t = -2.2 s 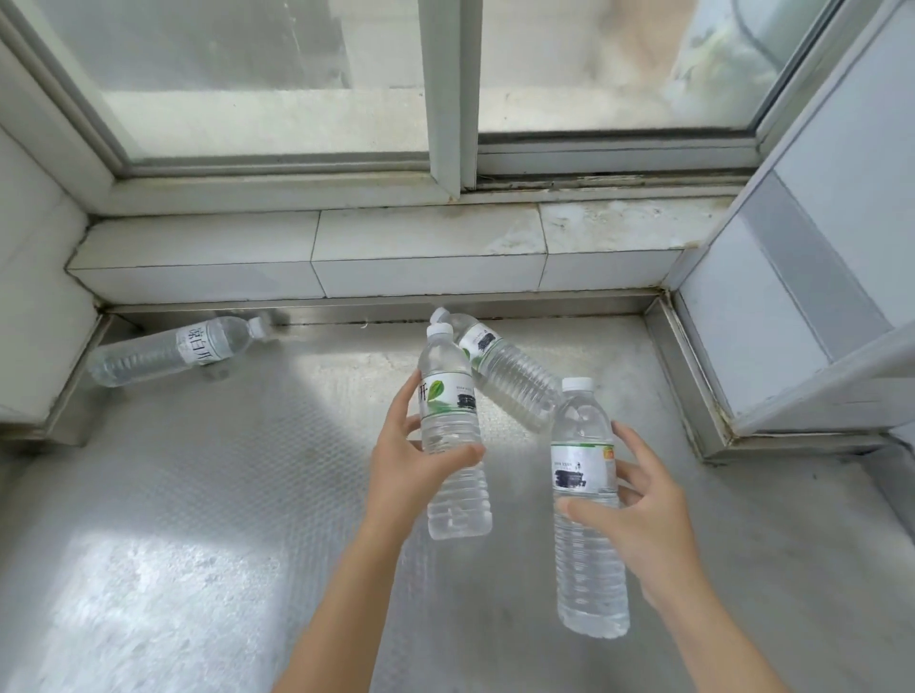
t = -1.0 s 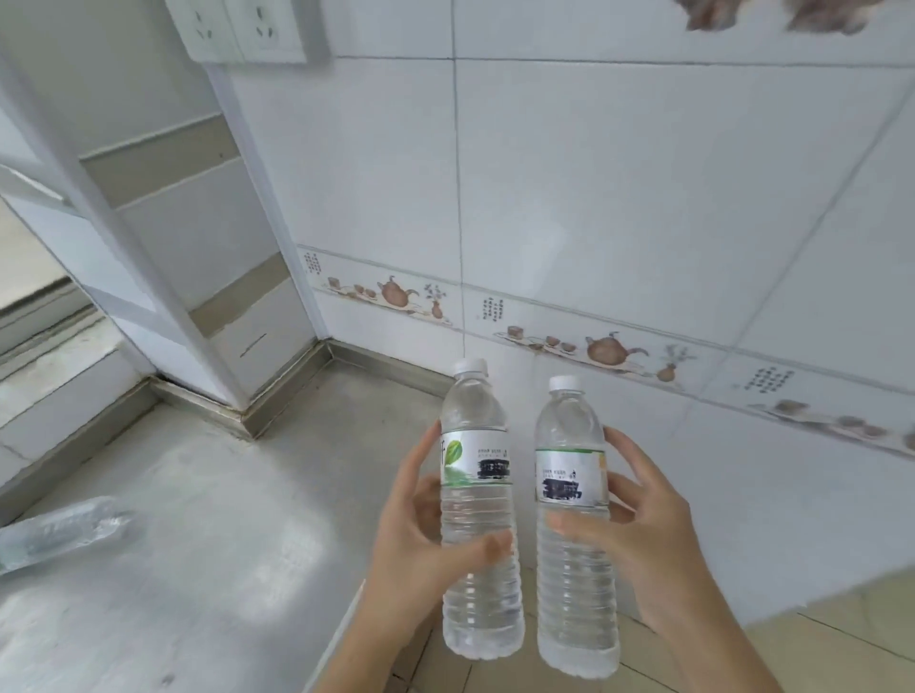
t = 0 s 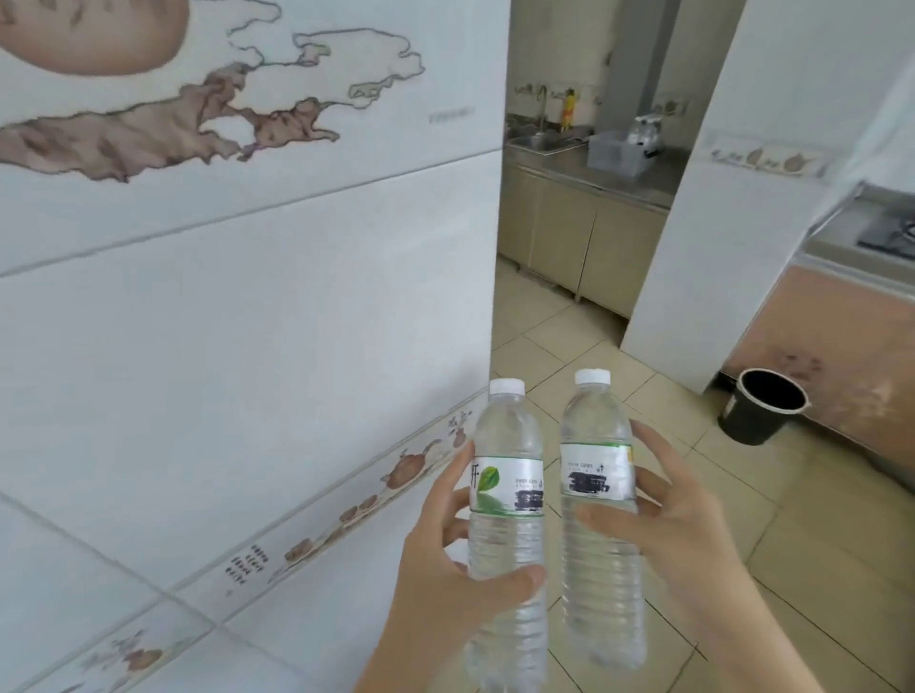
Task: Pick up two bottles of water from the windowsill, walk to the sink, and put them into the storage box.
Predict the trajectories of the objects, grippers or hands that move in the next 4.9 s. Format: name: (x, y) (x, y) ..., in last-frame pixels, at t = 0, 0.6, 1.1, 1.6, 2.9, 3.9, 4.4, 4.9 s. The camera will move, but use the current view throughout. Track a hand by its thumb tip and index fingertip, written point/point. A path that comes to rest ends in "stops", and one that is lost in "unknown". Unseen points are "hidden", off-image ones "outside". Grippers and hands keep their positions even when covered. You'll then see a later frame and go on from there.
clear water bottle with white cap: (506, 534) (664, 349) (672, 254) (636, 184) (585, 121) (605, 103) (619, 109) (618, 129)
clear water bottle with white cap: (600, 517) (729, 363) (725, 284) (673, 208) (610, 135) (619, 106) (631, 118) (631, 135)
left hand: (538, 584)/(481, 451) (687, 378)/(647, 297) (692, 273)/(655, 224) (650, 195)/(623, 163) (593, 127)/(578, 111) (610, 106)/(602, 94) (622, 113)/(619, 104) (620, 133)/(621, 125)
right hand: (576, 525)/(616, 420) (713, 360)/(751, 297) (713, 282)/(735, 236) (664, 206)/(684, 170) (604, 133)/(615, 113) (612, 107)/(627, 90) (623, 116)/(639, 105) (627, 131)/(638, 125)

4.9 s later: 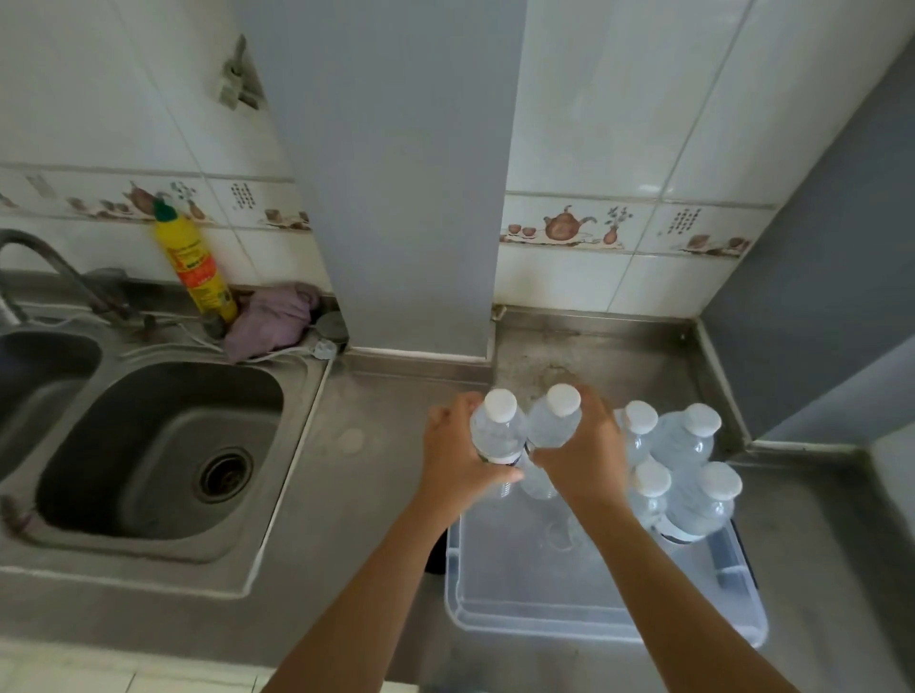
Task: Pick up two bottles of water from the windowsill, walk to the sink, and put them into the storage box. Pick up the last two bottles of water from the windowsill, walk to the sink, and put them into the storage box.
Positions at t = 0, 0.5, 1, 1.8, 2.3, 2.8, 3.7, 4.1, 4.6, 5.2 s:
clear water bottle with white cap: (549, 433) (543, 444) (547, 455) (547, 455) hidden hidden hidden hidden hidden hidden
left hand: (526, 474)/(490, 407) (515, 477)/(480, 407) (532, 456)/(507, 389) outside unknown
right hand: (537, 438)/(561, 396) (530, 452)/(556, 406) (573, 468)/(588, 418) outside unknown

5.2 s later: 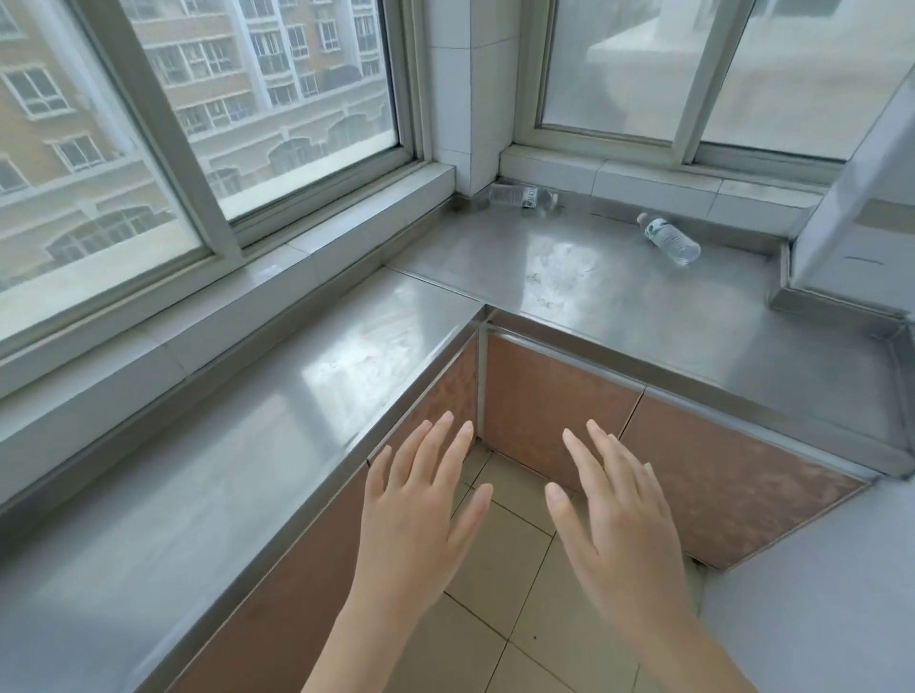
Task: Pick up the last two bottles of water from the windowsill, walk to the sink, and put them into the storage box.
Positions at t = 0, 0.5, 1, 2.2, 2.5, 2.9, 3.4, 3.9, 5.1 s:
clear water bottle with green leaf label: (669, 240) (669, 240) (669, 240) (657, 227) (643, 219) (596, 196) (586, 197) (603, 193) (795, 435)
clear water bottle with green leaf label: (523, 197) (523, 197) (523, 197) (523, 197) (523, 197) (523, 197) (531, 200) (564, 180) (754, 336)
left hand: (482, 485)/(464, 429) (546, 312)/(532, 288) (593, 238)/(582, 226) (606, 238)/(595, 237) (586, 225)/(575, 219) (533, 213)/(534, 193) (525, 203)/(528, 192) (567, 187)/(566, 177) (735, 337)/(775, 358)
right hand: (557, 488)/(565, 435) (596, 306)/(607, 290) (632, 229)/(640, 225) (660, 237)/(663, 222) (633, 220)/(651, 207) (586, 204)/(607, 183) (575, 203)/(597, 184) (590, 201)/(617, 181) (757, 411)/(880, 456)

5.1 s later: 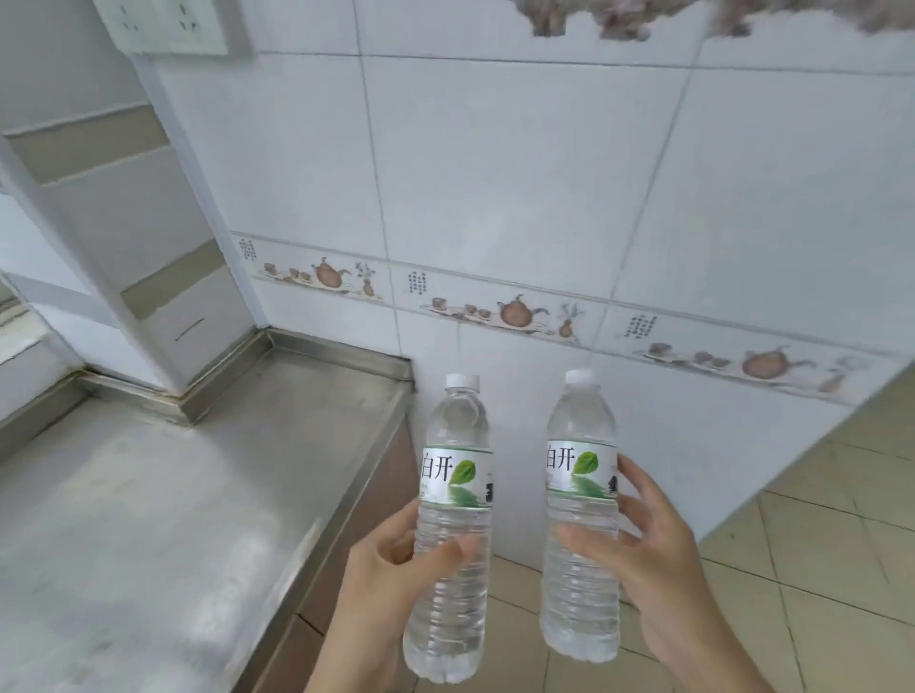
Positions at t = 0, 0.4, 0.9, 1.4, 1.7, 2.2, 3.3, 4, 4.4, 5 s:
clear water bottle with green leaf label: (582, 516) outside outside outside outside outside outside outside outside outside
clear water bottle with green leaf label: (452, 526) (812, 536) outside outside outside outside outside outside outside outside
left hand: (484, 566)/(470, 504) (863, 588)/(793, 514) outside outside outside outside outside outside outside outside
right hand: (553, 546)/(598, 453) outside outside outside outside outside outside outside outside outside

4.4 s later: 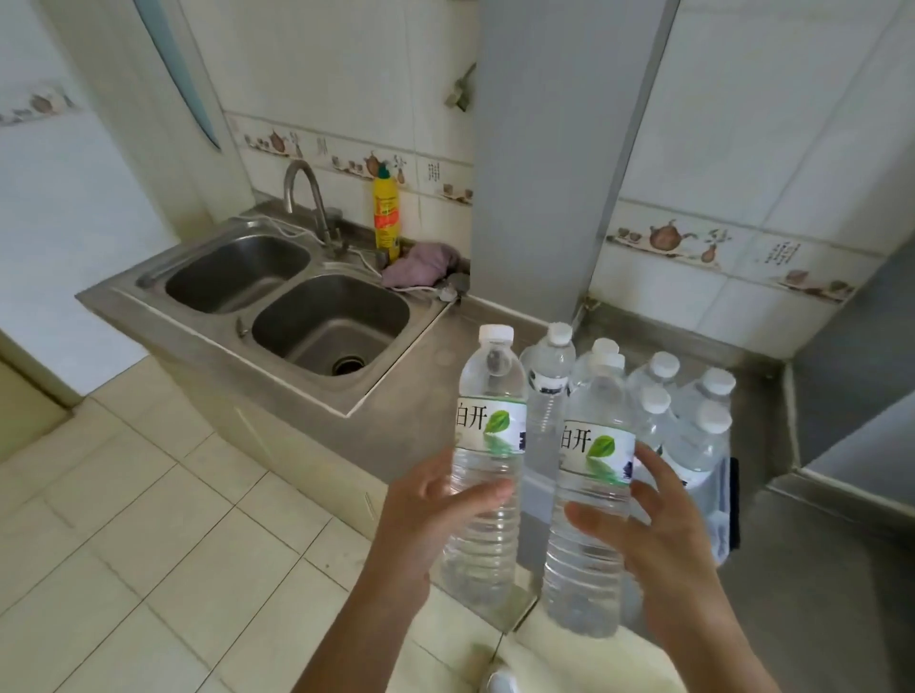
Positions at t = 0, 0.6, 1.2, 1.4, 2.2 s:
clear water bottle with green leaf label: (590, 494) (582, 381) (579, 404) stops
clear water bottle with green leaf label: (486, 466) (537, 360) (540, 393) stops
left hand: (515, 499)/(497, 461) (549, 399)/(530, 352) (550, 431)/(537, 382) (550, 434)/(536, 374) (545, 435)/(538, 368)
right hand: (570, 513)/(622, 434) (549, 402)/(598, 355) (558, 414)/(591, 373) (556, 413)/(595, 375) (573, 413)/(595, 370)

